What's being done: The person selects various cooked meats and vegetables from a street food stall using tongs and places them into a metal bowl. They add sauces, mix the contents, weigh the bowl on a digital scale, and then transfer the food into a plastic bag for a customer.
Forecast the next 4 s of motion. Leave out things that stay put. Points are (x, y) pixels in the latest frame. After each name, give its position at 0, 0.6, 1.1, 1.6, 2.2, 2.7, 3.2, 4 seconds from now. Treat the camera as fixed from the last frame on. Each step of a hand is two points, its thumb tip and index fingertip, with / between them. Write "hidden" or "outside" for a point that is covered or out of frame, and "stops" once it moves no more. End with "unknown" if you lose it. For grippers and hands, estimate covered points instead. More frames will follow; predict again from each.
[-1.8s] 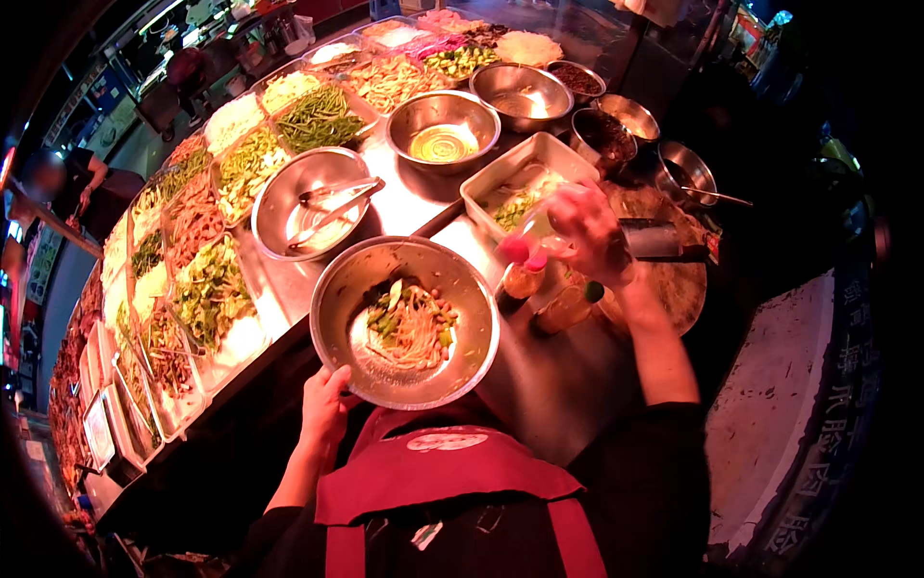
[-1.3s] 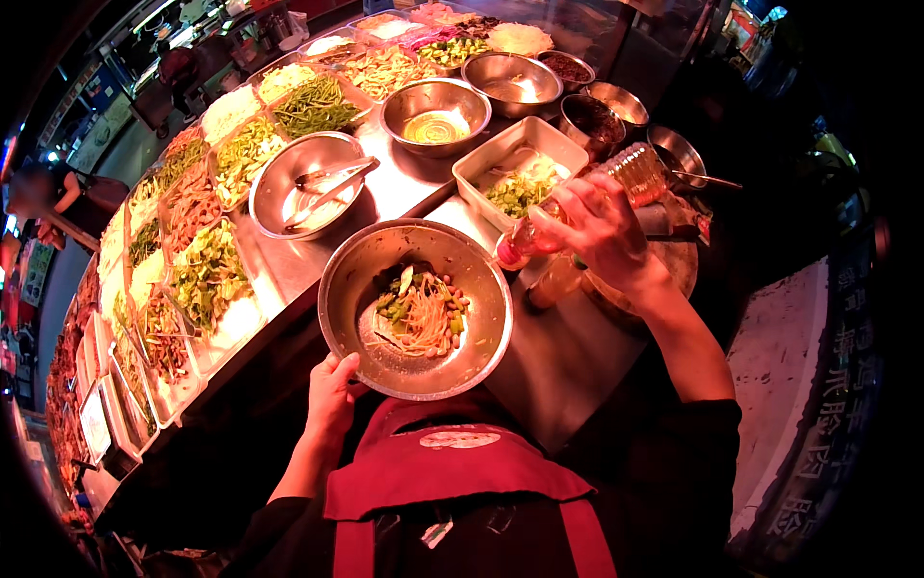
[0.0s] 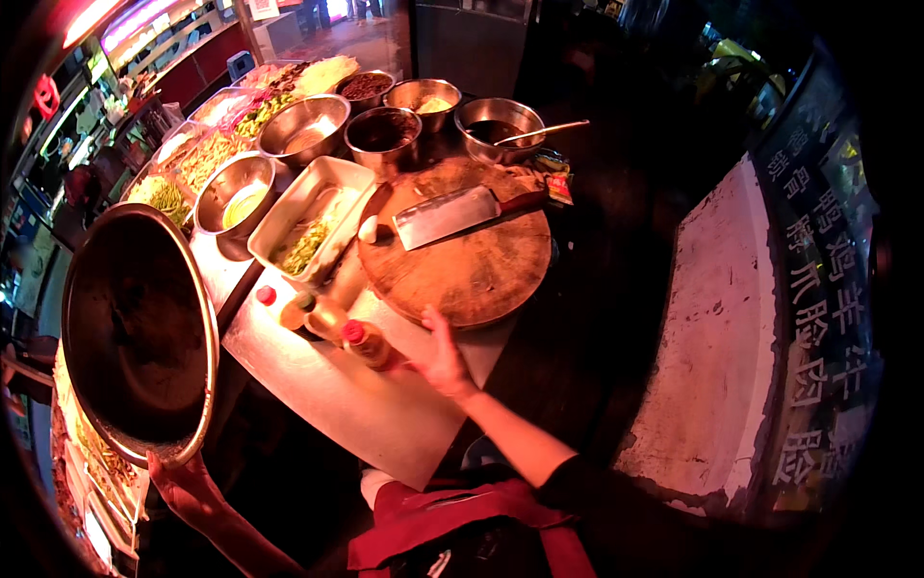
large steel mixing bowl: (139, 332) (460, 242) (455, 206) (466, 196) (467, 191) (480, 181) (480, 175) (468, 196)
long-handled steel ladle: (531, 134) (534, 133) (527, 150) (544, 141) (546, 117) (532, 135) (520, 129) (538, 106)
mixed noodle and vegetable salad: (152, 325) (482, 237) (462, 202) (473, 192) (474, 190) (486, 182) (489, 176) (474, 195)
left hand: (144, 458)/(148, 429) (411, 343)/(408, 320) (444, 268)/(445, 266) (489, 248)/(484, 253) (482, 241)/(483, 246) (487, 235)/(485, 236) (486, 231)/(485, 231) (479, 246)/(477, 245)
right hand: (408, 362)/(434, 308) (565, 139)/(565, 137) (559, 154)/(551, 143) (559, 143)/(550, 145) (582, 111)/(569, 118) (585, 115)/(562, 126) (578, 116)/(551, 122) (592, 107)/(569, 97)

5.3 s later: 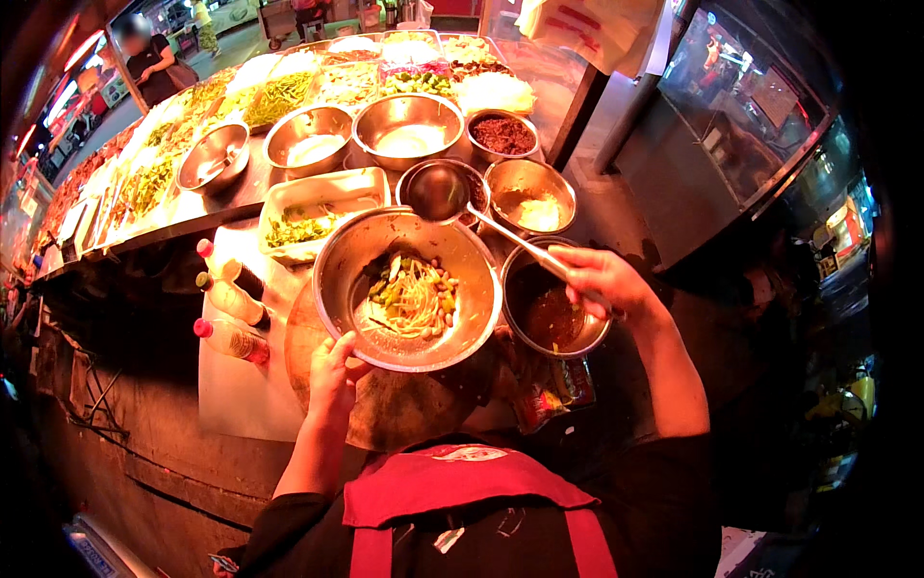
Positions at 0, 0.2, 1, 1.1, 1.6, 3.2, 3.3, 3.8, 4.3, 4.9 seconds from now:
large steel mixing bowl: (407, 289) (414, 281) (408, 305) (408, 305) (398, 305) (343, 373) (337, 376) (273, 465) (213, 494) (175, 451)
long-handled steel ladle: (505, 233) (513, 226) (548, 218) (546, 220) (547, 227) (439, 368) (436, 394) (350, 486) (226, 485) (190, 463)
mixed noodle and vegetable salad: (410, 296) (418, 288) (416, 308) (416, 308) (407, 309) (379, 394) (361, 401) (293, 477) (224, 495) (186, 472)
left hand: (350, 333)/(356, 331) (352, 328)/(357, 328) (341, 357)/(347, 354) (341, 356)/(347, 354) (333, 357)/(339, 357) (309, 430)/(315, 425) (305, 429)/(313, 422) (265, 520)/(262, 510) (232, 545)/(236, 547) (190, 493)/(196, 493)
right hand: (569, 276)/(549, 254) (572, 291)/(564, 253) (560, 244)/(555, 241) (556, 246)/(552, 246) (558, 238)/(555, 240) (540, 391)/(501, 374) (543, 412)/(505, 396) (467, 501)/(421, 488) (280, 489)/(246, 483) (227, 482)/(224, 470)

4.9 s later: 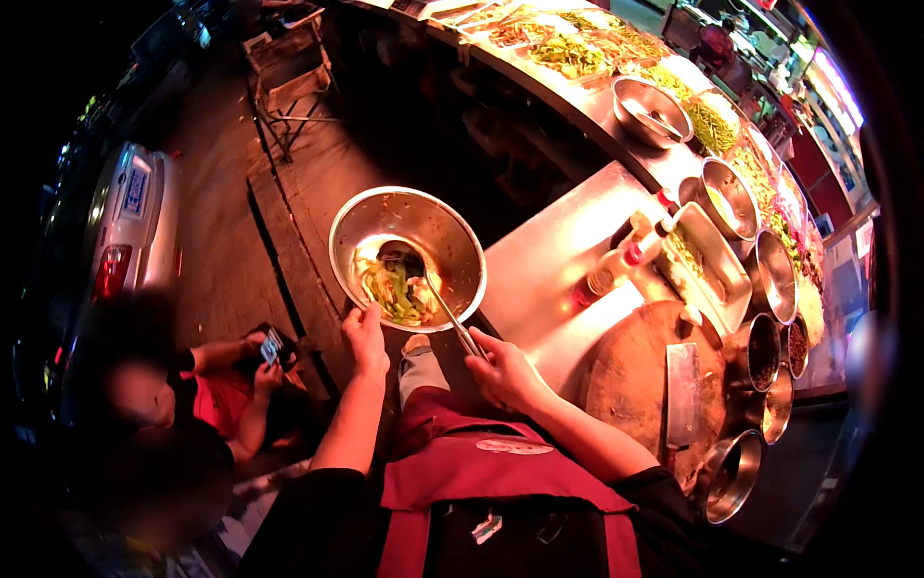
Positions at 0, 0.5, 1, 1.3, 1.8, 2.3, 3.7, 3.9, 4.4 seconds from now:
large steel mixing bowl: (407, 260) (404, 163) (421, 137) (450, 134) (475, 103) (469, 101) (466, 102) (469, 100) (476, 106)
long-handled steel ladle: (440, 301) (452, 159) (462, 138) (435, 139) (489, 90) (490, 105) (447, 112) (470, 102) (497, 96)
mixed noodle and vegetable salad: (393, 286) (406, 181) (422, 154) (421, 139) (462, 111) (461, 115) (449, 118) (459, 112) (464, 118)
left hand: (372, 303)/(377, 309) (360, 199)/(361, 205) (380, 155)/(383, 159) (416, 155)/(419, 161) (427, 119)/(433, 118) (428, 109)/(434, 111) (430, 119)/(435, 121) (425, 116)/(429, 114) (430, 114)/(435, 113)
right hand: (471, 361)/(468, 344) (478, 220)/(473, 187) (484, 174)/(482, 155) (436, 172)/(441, 166) (486, 130)/(492, 106) (487, 138)/(497, 119) (442, 153)/(457, 131) (467, 144)/(477, 121) (511, 134)/(507, 114)

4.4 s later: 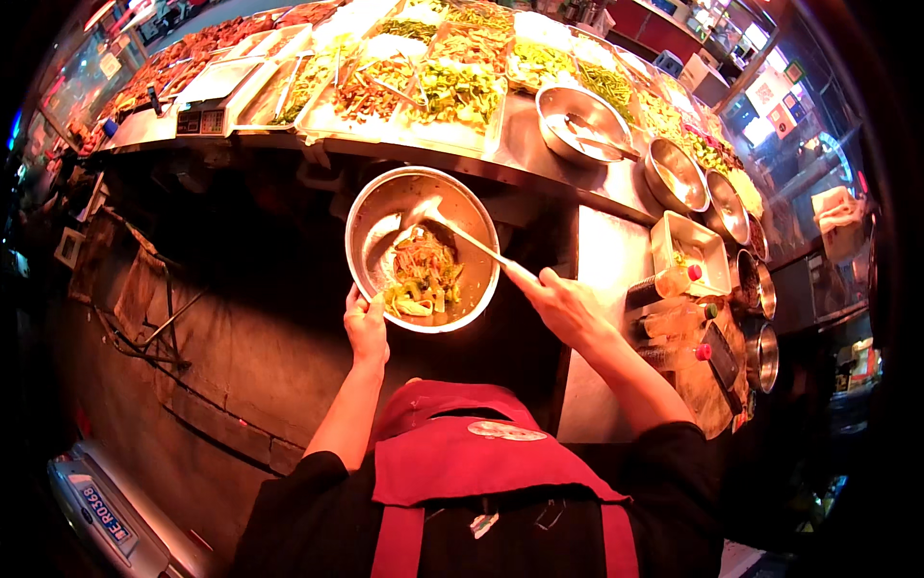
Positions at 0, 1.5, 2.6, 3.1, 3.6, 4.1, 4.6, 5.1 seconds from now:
large steel mixing bowl: (423, 249) (414, 246) (471, 241) (382, 233) (223, 201) (171, 110) (222, 72) (227, 64)
long-handled steel ladle: (478, 244) (488, 257) (770, 353) hidden hidden hidden hidden hidden
mixed noodle and vegetable salad: (422, 275) (422, 273) (466, 268) (392, 259) (242, 226) (178, 133) (225, 89) (229, 81)
left hand: (376, 295)/(379, 288) (369, 295)/(369, 285) (414, 299)/(402, 275) (338, 299)/(340, 289) (216, 265)/(218, 260) (148, 163)/(154, 164) (193, 101)/(198, 100) (176, 88)/(187, 89)
right hand: (541, 298)/(517, 271) (529, 315)/(518, 284) (731, 387)/(746, 384) (723, 381)/(731, 378) unknown

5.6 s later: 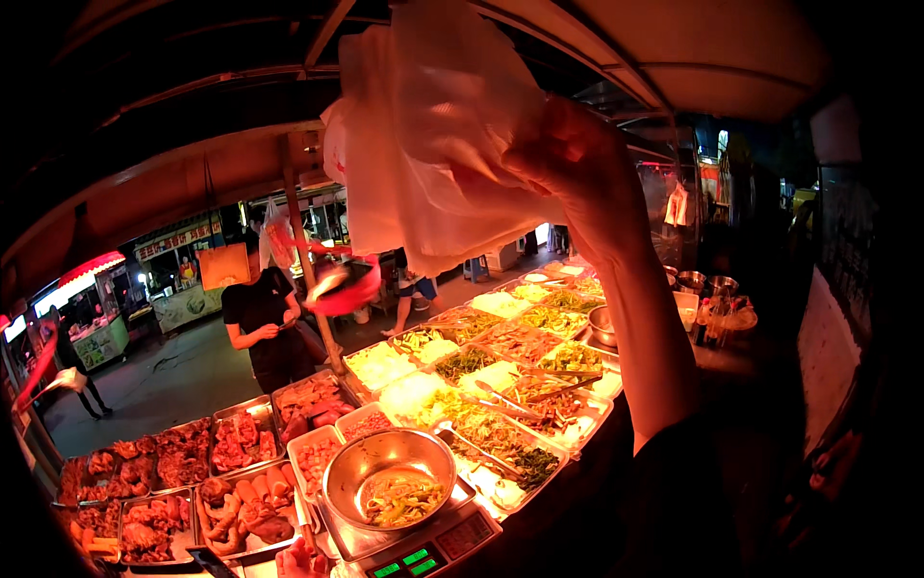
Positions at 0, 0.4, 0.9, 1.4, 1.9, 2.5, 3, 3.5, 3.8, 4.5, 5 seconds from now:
large steel mixing bowl: (388, 480) (388, 480) (388, 480) (388, 480) (388, 480) (388, 480) (388, 480) (388, 480) (388, 480) (382, 481) (356, 449)
translucent plastic bag: (462, 144) (525, 263) (438, 571) outside outside outside outside outside outside (416, 544) (377, 510)
left hand: (295, 556)/(302, 542) (344, 573)/(355, 548) (394, 560)/(398, 562) (326, 572)/(331, 575) outside outside outside outside outside (278, 514)/(317, 511) (248, 477)/(279, 466)
right hand: (506, 159)/(521, 151) (483, 425)/(492, 412) outside (407, 570)/(394, 560) outside outside (477, 555)/(491, 554) (506, 575)/(491, 568) outside (442, 469)/(444, 471) (441, 446)/(437, 436)

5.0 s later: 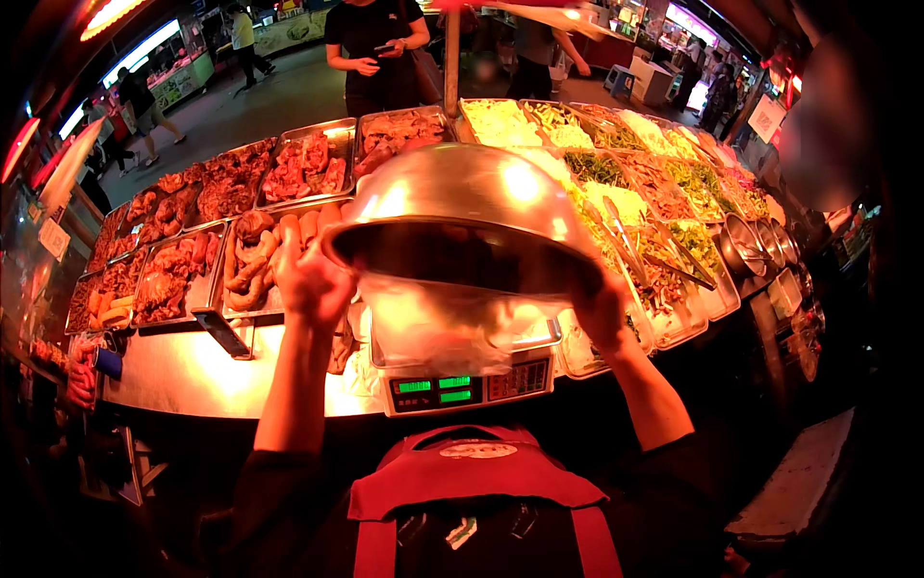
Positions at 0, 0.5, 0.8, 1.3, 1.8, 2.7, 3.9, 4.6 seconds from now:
large steel mixing bowl: (462, 224) (486, 217) (480, 236) (570, 206) (671, 207) stops
translucent plastic bag: (450, 325) (451, 331) (455, 335) (470, 316) (499, 329) (508, 407) (309, 436) (309, 446)
mixed noodle and vegetable salad: (464, 311) (458, 343) (460, 346) (464, 345) (469, 343) (519, 425) hidden hidden
left hand: (287, 225)/(337, 215) (289, 239)/(339, 234) (303, 242)/(353, 235) (313, 275)/(353, 249) (378, 263)/(400, 235) (430, 402)/(436, 357) (311, 412)/(272, 418) (286, 428)/(273, 374)
right hand: (569, 268)/(569, 251) (592, 276)/(593, 263) (594, 277)/(596, 268) (590, 265)/(584, 264) (621, 213)/(609, 219) (503, 395)/(492, 376) (373, 419)/(313, 368) (346, 437)/(304, 409)

